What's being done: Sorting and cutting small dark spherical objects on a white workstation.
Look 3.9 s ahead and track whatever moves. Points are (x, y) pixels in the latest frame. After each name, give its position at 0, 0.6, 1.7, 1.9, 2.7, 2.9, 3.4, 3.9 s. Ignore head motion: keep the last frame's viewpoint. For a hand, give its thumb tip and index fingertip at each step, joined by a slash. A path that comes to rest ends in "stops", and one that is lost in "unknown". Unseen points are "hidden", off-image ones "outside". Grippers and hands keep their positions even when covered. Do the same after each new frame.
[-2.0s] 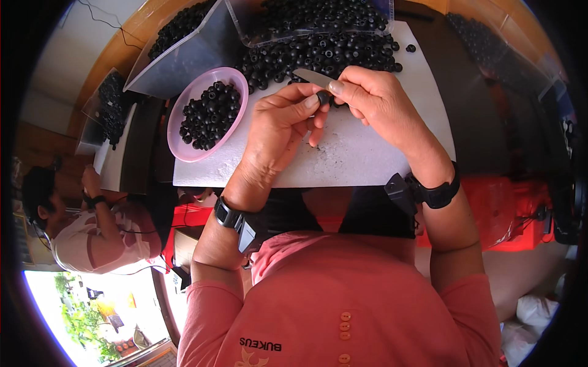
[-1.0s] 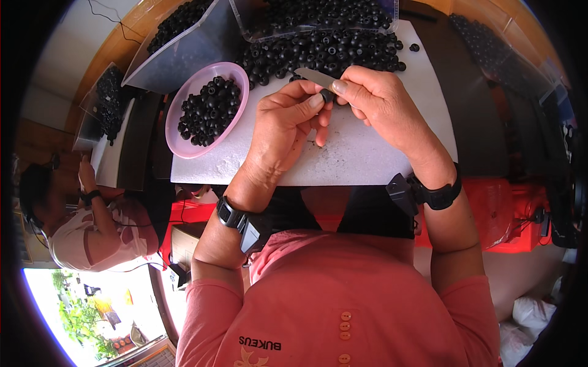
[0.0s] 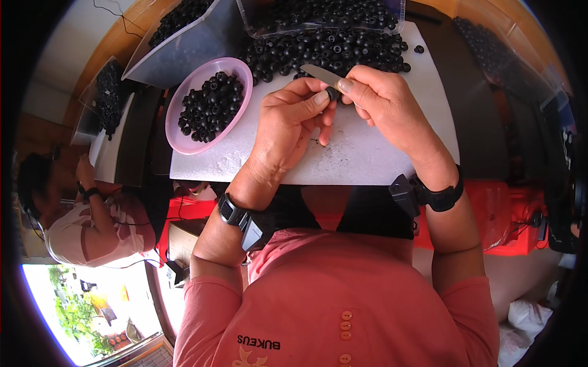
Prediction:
small knife with pink handle: (339, 83) (339, 85) (346, 73) (343, 74) (345, 84) (347, 79) (336, 89) (330, 90)
small black bead: (332, 94) (332, 95) (326, 85) (333, 90) (326, 89) (324, 86) stops
left hand: (323, 89)/(332, 90) (323, 91)/(330, 89) (315, 82)/(332, 77) (322, 87)/(335, 81) (314, 85)/(330, 82) (312, 84)/(326, 80) (309, 84)/(326, 76) (308, 87)/(325, 80)
right hand: (343, 84)/(352, 102) (343, 85)/(351, 101) (349, 74)/(356, 95) (342, 79)/(352, 97) (355, 95)/(347, 83) (355, 87)/(353, 77) (338, 91)/(352, 88) (336, 93)/(349, 90)

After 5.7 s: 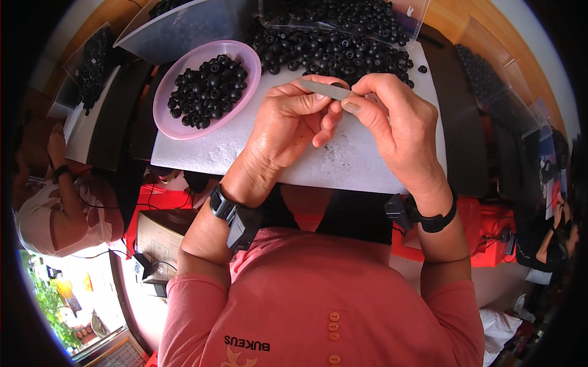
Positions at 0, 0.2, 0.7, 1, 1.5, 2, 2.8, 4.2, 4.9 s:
small knife with pink handle: (345, 95) (343, 93) (341, 98) (340, 98) (361, 84) (347, 76) (345, 84) (366, 70) (347, 87)
right hand: (349, 99)/(365, 96) (346, 98)/(363, 97) (345, 102)/(361, 98) (345, 102)/(359, 99) (368, 76)/(367, 95) (354, 75)/(361, 96) (351, 81)/(360, 102) (369, 73)/(368, 92) (353, 87)/(359, 105)

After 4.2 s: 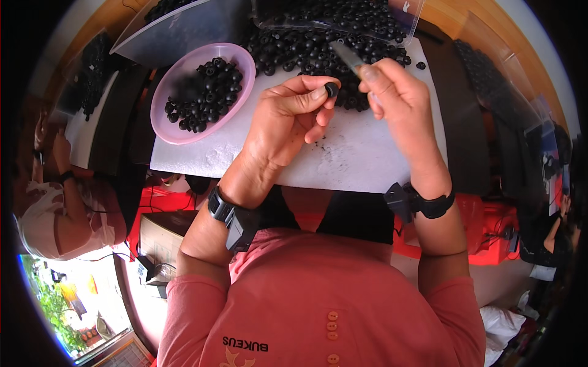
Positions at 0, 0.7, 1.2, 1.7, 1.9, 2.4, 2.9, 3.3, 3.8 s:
small knife with pink handle: (358, 69) (340, 87) (352, 75) (349, 84) (349, 82) (347, 78) (352, 70) (385, 67) (385, 69)
small black bead: (331, 89) (331, 97) (329, 89) (327, 90) (324, 89) (330, 93) (339, 97) (192, 81) hidden
left hand: (321, 86)/(333, 84) (321, 92)/(327, 90) (319, 89)/(332, 83) (313, 87)/(332, 82) (312, 86)/(332, 83) (317, 90)/(337, 83) (329, 94)/(339, 86) (206, 79)/(208, 64) (305, 96)/(306, 83)
right hand: (362, 71)/(362, 91) (345, 86)/(353, 105) (349, 80)/(352, 97) (342, 87)/(345, 103) (344, 85)/(347, 100) (343, 86)/(351, 100) (351, 80)/(359, 92) (385, 59)/(371, 68) (383, 62)/(372, 73)

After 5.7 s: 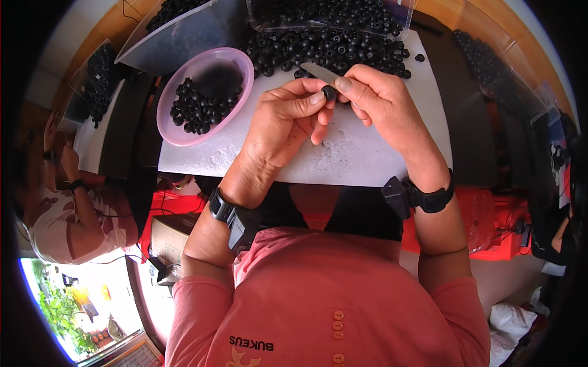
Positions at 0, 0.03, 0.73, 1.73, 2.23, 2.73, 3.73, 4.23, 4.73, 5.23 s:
small knife with pink handle: (338, 83) (338, 83) (332, 87) (341, 77) (337, 85) (334, 90) (334, 89) (334, 88) (333, 88) (331, 93)
left hand: (317, 91)/(328, 90) (318, 91)/(327, 90) (316, 92)/(324, 95) (316, 89)/(329, 86) (319, 93)/(328, 92) (318, 94)/(325, 98) (317, 93)/(326, 98) (317, 93)/(325, 97) (316, 94)/(323, 101) (315, 95)/(325, 104)

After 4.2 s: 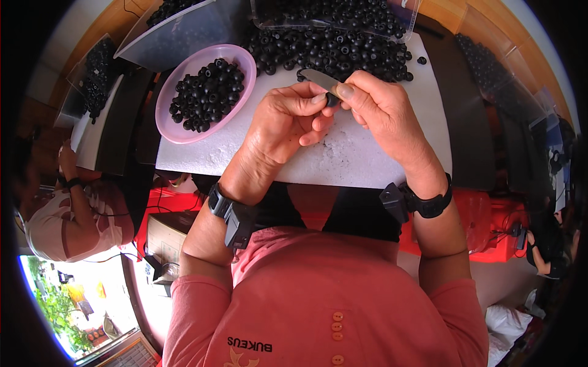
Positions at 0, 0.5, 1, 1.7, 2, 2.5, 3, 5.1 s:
small knife with pink handle: (337, 88) (336, 88) (335, 93) (367, 63) (332, 72) (388, 85) (394, 100) (392, 65)
small black bead: (331, 99) (330, 100) (329, 103) (326, 91) (324, 97) (320, 112) hidden hidden
left hand: (320, 92)/(328, 97) (319, 93)/(326, 101) (317, 95)/(327, 104) (312, 85)/(330, 86) (301, 90)/(315, 79) (313, 110)/(328, 101) (195, 82)/(196, 72) (298, 109)/(292, 98)
right hand: (343, 87)/(346, 103) (340, 90)/(344, 102) (339, 93)/(347, 103) (360, 68)/(361, 88) (325, 95)/(342, 99) (360, 134)/(380, 111) (374, 118)/(380, 108) (397, 49)/(376, 52)

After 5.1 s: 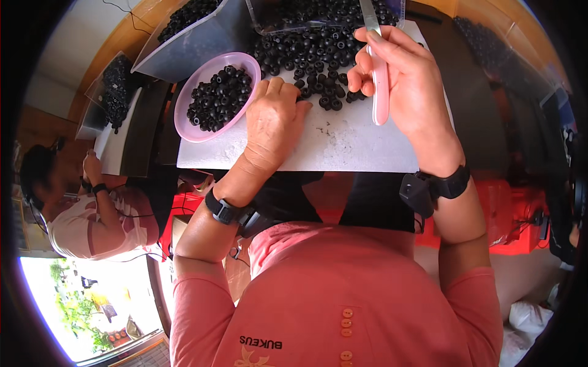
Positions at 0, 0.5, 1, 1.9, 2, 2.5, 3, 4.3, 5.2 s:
small knife with pink handle: (377, 50) (372, 41) (345, 60) (342, 78) (340, 80) (340, 84) (338, 64) (333, 92) (332, 96)
small black bead: (302, 95) (309, 98) (320, 82) (326, 88) (328, 89) (337, 92) (313, 83) (310, 88) (318, 90)
left hand: (303, 104)/(296, 95) (307, 102)/(307, 95) (311, 80)/(326, 77) (324, 93)/(327, 80) (324, 93)/(327, 81) (324, 90)/(334, 84) (306, 84)/(319, 75) (297, 91)/(313, 81) (305, 96)/(323, 84)
right hand: (377, 34)/(360, 41) (366, 31)/(353, 40) (338, 83)/(334, 58) (339, 93)/(324, 74) (339, 95)/(322, 76) (335, 99)/(330, 76) (341, 58)/(339, 72) (331, 101)/(338, 90) (331, 104)/(337, 92)

